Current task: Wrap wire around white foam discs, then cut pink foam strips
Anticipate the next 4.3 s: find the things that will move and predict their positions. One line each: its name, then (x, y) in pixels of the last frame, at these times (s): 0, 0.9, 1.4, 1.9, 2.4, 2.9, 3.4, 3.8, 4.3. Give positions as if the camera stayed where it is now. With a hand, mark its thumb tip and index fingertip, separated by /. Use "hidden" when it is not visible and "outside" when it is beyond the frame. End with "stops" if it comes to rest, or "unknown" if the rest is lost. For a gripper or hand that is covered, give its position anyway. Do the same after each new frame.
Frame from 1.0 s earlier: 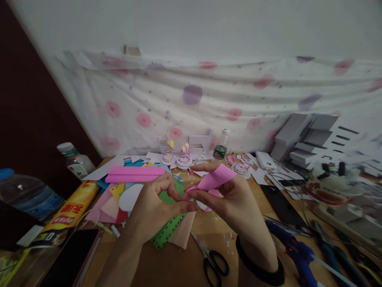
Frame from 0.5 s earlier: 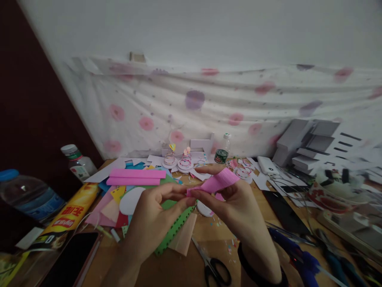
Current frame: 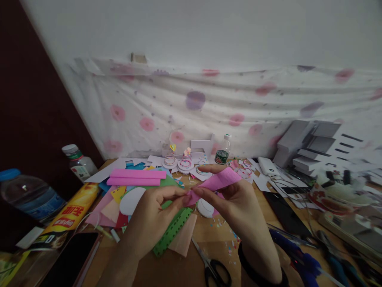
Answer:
pink crepe paper strip: (216, 183) (220, 185) (218, 188) (224, 187) (230, 190) (226, 189) (228, 190) (236, 190) (230, 185)
left hand: (191, 195)/(194, 202) (202, 215)/(196, 204) (207, 222)/(194, 213) (199, 206)/(197, 217) (205, 217)/(186, 218) (200, 214)/(185, 214) (203, 203)/(202, 217) (212, 212)/(205, 229) (209, 211)/(201, 212)
right hand: (195, 188)/(198, 171) (195, 193)/(198, 176) (191, 200)/(196, 178) (195, 197)/(202, 176) (199, 199)/(206, 184) (195, 197)/(201, 188) (198, 196)/(202, 189) (210, 197)/(215, 189) (204, 193)/(208, 187)

